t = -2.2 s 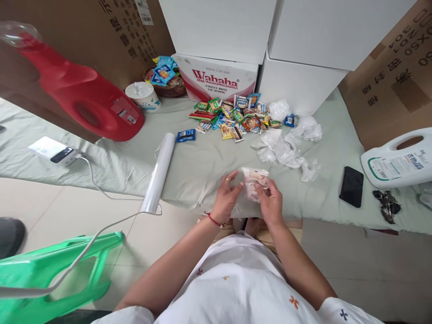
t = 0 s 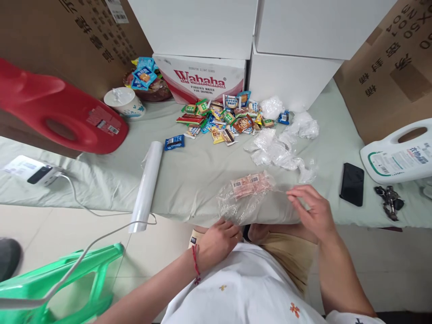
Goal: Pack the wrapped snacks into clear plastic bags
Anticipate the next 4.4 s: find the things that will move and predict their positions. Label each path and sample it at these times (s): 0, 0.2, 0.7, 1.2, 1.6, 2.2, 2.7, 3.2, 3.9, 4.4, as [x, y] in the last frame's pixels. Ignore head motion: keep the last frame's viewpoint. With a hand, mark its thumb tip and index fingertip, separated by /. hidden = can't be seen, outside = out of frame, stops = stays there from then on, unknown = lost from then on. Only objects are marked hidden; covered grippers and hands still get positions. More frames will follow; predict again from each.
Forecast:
pink wrapped snack pack: [250, 184] [249, 185] [253, 187] [257, 188] [261, 185] [268, 145] [240, 144] stops
clear plastic wrap sheet: [247, 200] [243, 198] [251, 199] [244, 194] [247, 196] [258, 195] [230, 203] [229, 211] hidden hidden
crumpled clear plastic bags: [278, 152] [278, 152] [278, 152] [278, 152] [278, 152] [278, 152] [278, 152] [278, 152] [282, 133] [279, 128]
left hand: [241, 237]/[241, 239] [240, 222]/[244, 221] [234, 184]/[234, 188] [227, 179]/[228, 179] [230, 182]/[229, 182] [230, 184]/[230, 186] [207, 184]/[210, 188] [223, 196]/[221, 210] [212, 197]/[216, 192] [205, 198]/[213, 189]
right hand: [288, 201]/[281, 199] [257, 208]/[249, 209] [278, 204]/[271, 204] [254, 195]/[244, 182] [260, 193]/[254, 182] [257, 152]/[260, 128] [260, 203]/[252, 197] [292, 183]/[291, 176] [291, 138]/[290, 133] [302, 121]/[298, 117]

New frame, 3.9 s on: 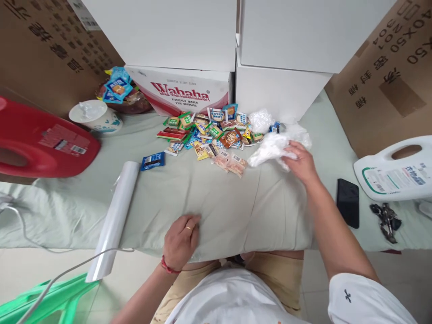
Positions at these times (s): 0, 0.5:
right hand: [282, 155]/[281, 149] [292, 138]/[289, 133]

